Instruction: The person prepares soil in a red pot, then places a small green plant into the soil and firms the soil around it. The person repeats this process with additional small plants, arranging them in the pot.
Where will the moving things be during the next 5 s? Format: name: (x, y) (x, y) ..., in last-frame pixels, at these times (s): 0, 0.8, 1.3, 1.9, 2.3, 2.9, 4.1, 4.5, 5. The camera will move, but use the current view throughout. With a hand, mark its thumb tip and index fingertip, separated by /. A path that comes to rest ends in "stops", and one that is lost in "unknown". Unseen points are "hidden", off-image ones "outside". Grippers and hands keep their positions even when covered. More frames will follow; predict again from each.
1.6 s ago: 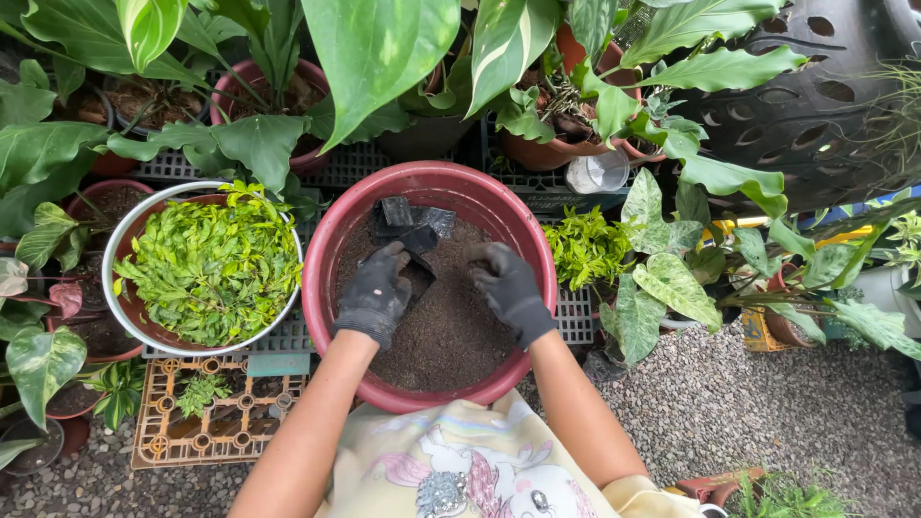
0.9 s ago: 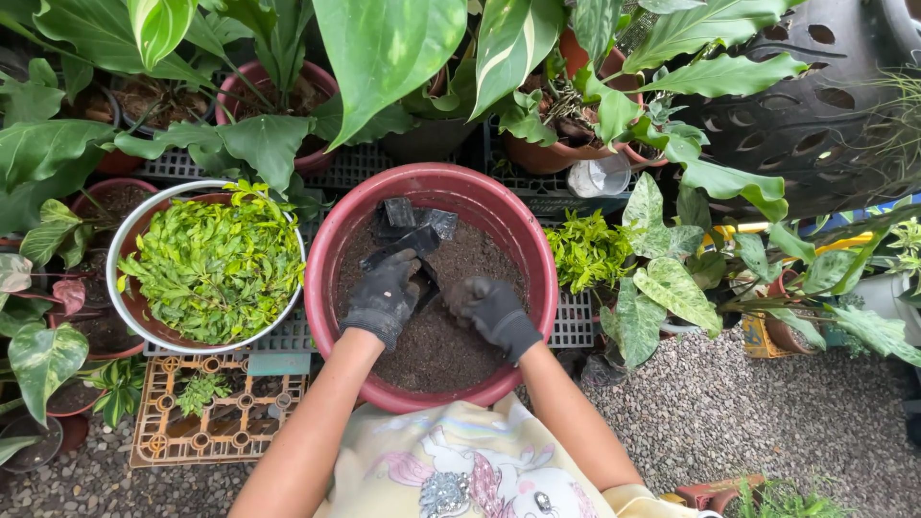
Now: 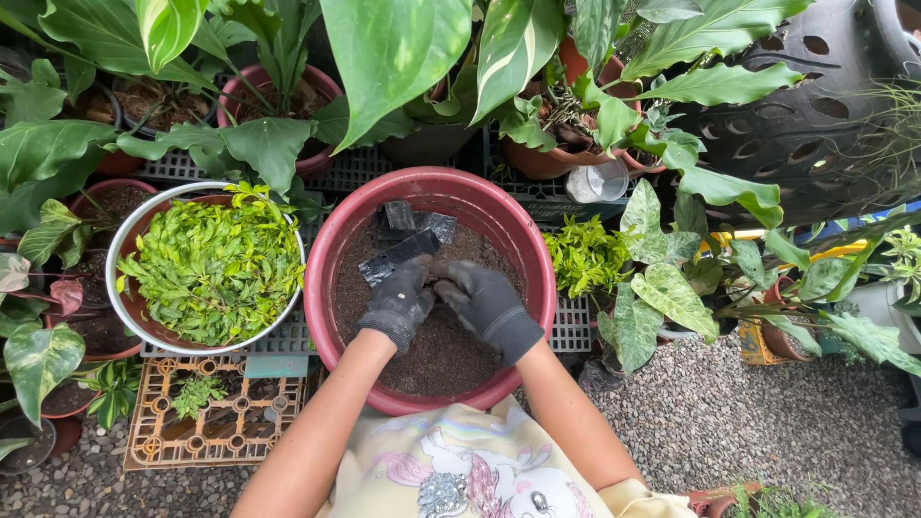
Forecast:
black plastic seedling bag: (432, 286) (443, 280) (443, 285) (434, 277) (433, 281) (437, 277) (457, 279) (449, 268) (441, 271)
left hand: (424, 291)/(429, 262) (424, 286)/(426, 253) (439, 287)/(436, 261) (415, 286)/(422, 255) (410, 281)/(418, 252) (426, 285)/(428, 257) (432, 289)/(432, 264) (406, 253)/(450, 250) (395, 255)/(429, 241)
right hand: (440, 288)/(437, 269) (459, 333)/(453, 314) (459, 300)/(453, 260) (466, 288)/(469, 262) (435, 345)/(424, 324) (447, 282)/(439, 254) (461, 263)/(460, 269) (455, 285)/(470, 279) (455, 308)/(449, 262)

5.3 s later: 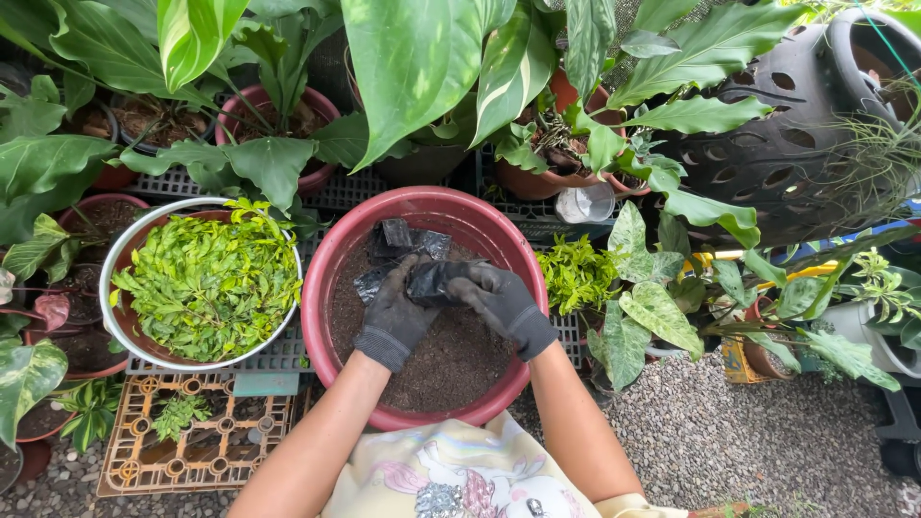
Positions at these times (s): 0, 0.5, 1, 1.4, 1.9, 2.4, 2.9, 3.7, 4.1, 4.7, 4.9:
black plastic seedling bag: (436, 282) (446, 282) (441, 284) (435, 291) (427, 298) (429, 291) (447, 296) (437, 303) stops
left hand: (403, 264)/(419, 257) (420, 299)/(428, 277) (408, 282)/(416, 284) (403, 269)/(443, 267) (408, 271)/(429, 273) (426, 289)/(432, 281) (449, 289)/(436, 289) (419, 297)/(425, 293) (408, 299)/(415, 290) stops
right hand: (457, 289)/(453, 278) (468, 293)/(458, 283) (456, 305)/(453, 292) (459, 313)/(454, 295) (459, 309)/(454, 304) (445, 323)/(437, 312) (469, 322)/(463, 311) (452, 304)/(452, 301) (458, 300)/(467, 292) (490, 378)/(472, 384) (476, 398)/(461, 403)

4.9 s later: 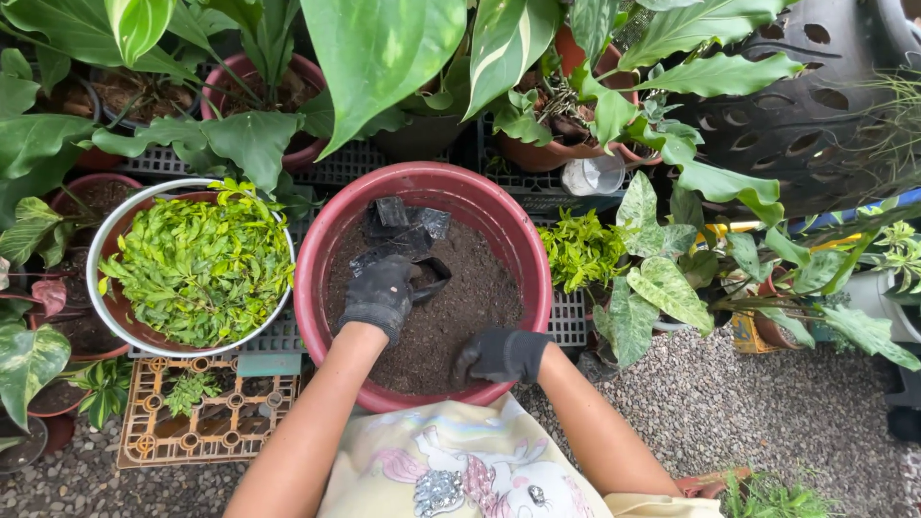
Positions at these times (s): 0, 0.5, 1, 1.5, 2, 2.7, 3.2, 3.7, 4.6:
left hand: (404, 283)/(412, 272) (409, 281)/(420, 267) (408, 280)/(416, 266) (407, 271)/(415, 265) (425, 276)/(418, 275) (418, 289)/(418, 261) (413, 291)/(413, 254) (409, 292)/(416, 255) (407, 283)/(416, 254)
right hand: (475, 378)/(460, 382) (491, 372)/(484, 375) (469, 329)/(448, 321) (456, 329)/(435, 318) (453, 323)/(438, 279) (433, 279)/(439, 253) (465, 236)/(463, 219) (433, 280)/(456, 261) (452, 299)/(469, 286)

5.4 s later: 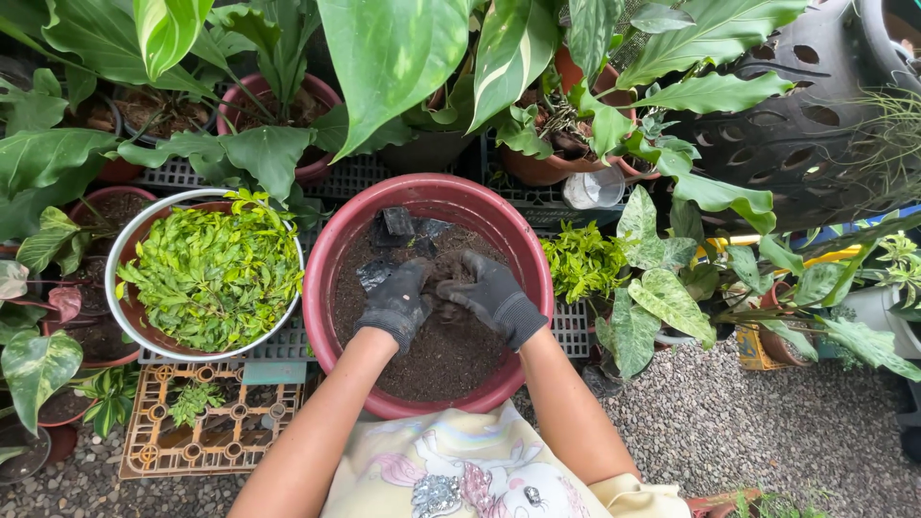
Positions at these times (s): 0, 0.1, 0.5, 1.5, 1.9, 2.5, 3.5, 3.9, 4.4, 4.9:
left hand: (427, 297)/(427, 264) (425, 295)/(421, 261) (410, 288)/(410, 261) (416, 297)/(421, 262) (415, 298)/(417, 261) (414, 293)/(413, 261) (422, 295)/(416, 262) (412, 291)/(417, 260) (417, 293)/(425, 268) (411, 285)/(406, 253)
right hand: (443, 293)/(443, 265) (451, 286)/(448, 254) (463, 290)/(460, 280) (449, 274)/(451, 254) (460, 274)/(458, 248) (486, 269)/(494, 266) (457, 274)/(450, 254) (431, 313)/(424, 295) (433, 282)/(424, 255) (454, 284)/(454, 247)

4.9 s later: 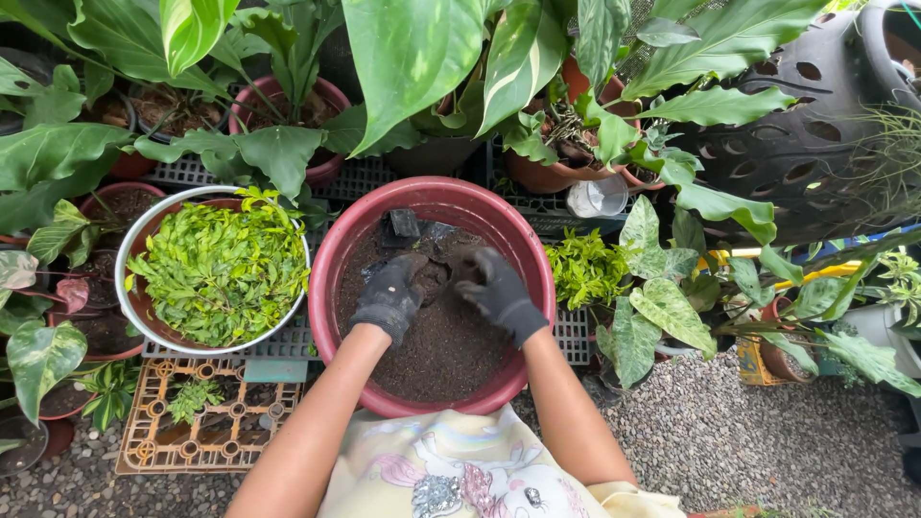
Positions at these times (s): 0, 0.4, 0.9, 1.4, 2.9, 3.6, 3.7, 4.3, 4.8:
black plastic seedling bag: (433, 276) (429, 279) (434, 278) (438, 274) (463, 256) (470, 269) (470, 268) (462, 275) (439, 281)
left hand: (416, 287)/(412, 255) (420, 280)/(422, 251) (420, 285)/(432, 255) (401, 261)/(402, 243) (416, 260)/(446, 247) (425, 284)/(442, 279) (427, 288)/(440, 276) (392, 269)/(435, 278) (408, 264)/(438, 260)
right hand: (459, 287)/(459, 250) (436, 302)/(429, 266) (440, 310)/(435, 286) (453, 278)/(458, 269) (436, 285)/(476, 239) (464, 303)/(455, 300) (468, 308)/(456, 308) (440, 320)/(455, 234) (424, 323)/(458, 237)

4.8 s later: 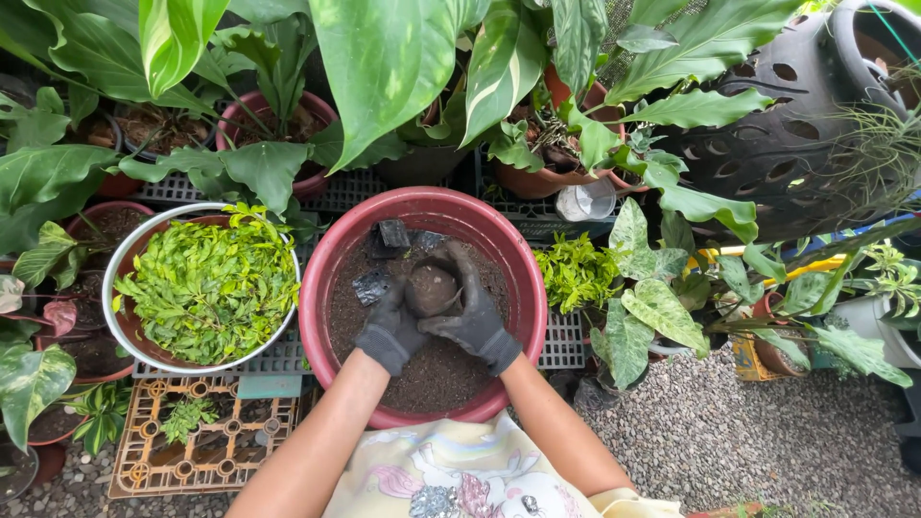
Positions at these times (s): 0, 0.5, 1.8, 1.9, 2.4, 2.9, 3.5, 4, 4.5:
black plastic seedling bag: (432, 289) (432, 298) (404, 291) (404, 292) (407, 285) (411, 289) (411, 286) (420, 293) (426, 291)
left hand: (401, 273)/(431, 269) (404, 273)/(427, 270) (374, 270)/(398, 265) (374, 272)/(398, 265) (376, 267)/(401, 260) (381, 268)/(405, 260) (379, 265)/(404, 263) (390, 270)/(422, 269) (395, 268)/(418, 265)
right hand: (418, 331)/(449, 245) (412, 337)/(439, 258) (441, 297)/(432, 275) (449, 295)/(444, 277) (447, 299)/(450, 297) (454, 289)/(453, 283) (432, 362)/(422, 341) (453, 268)/(450, 240) (477, 265)/(467, 243)

